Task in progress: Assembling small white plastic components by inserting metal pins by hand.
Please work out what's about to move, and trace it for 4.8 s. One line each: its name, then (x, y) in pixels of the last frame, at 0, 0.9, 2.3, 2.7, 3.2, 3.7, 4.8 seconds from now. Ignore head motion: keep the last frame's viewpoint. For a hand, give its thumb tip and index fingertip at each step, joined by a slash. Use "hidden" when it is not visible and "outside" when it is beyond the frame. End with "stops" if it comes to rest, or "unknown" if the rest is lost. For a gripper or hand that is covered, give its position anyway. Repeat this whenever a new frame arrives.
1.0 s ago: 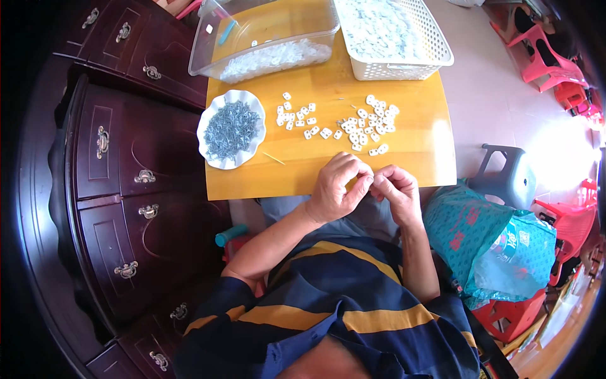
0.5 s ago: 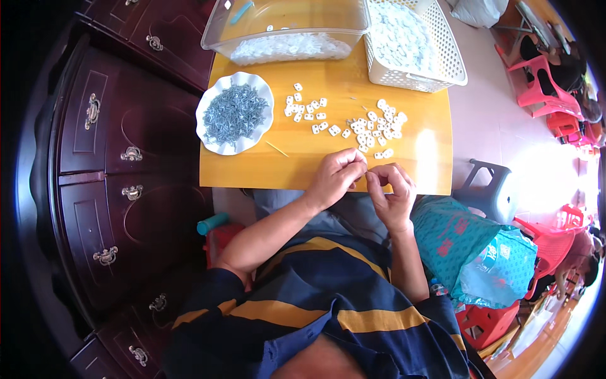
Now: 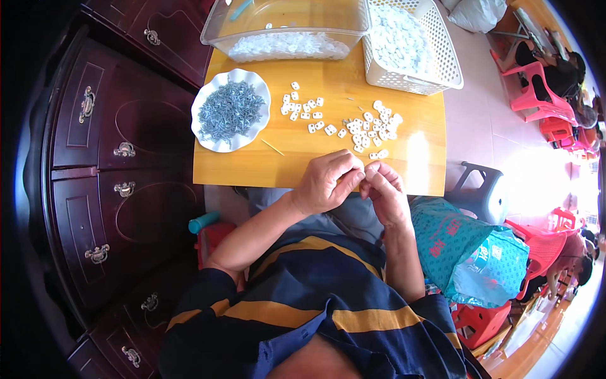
small white plastic component: (374, 155) (374, 155) (381, 162) (381, 167) (373, 173) (371, 174) (365, 175)
right hand: (370, 170)/(366, 175) (379, 146)/(381, 147) (382, 164)/(384, 165) (382, 169)/(381, 160) (376, 176)/(374, 167) (378, 173)/(370, 175) (369, 176)/(366, 168)

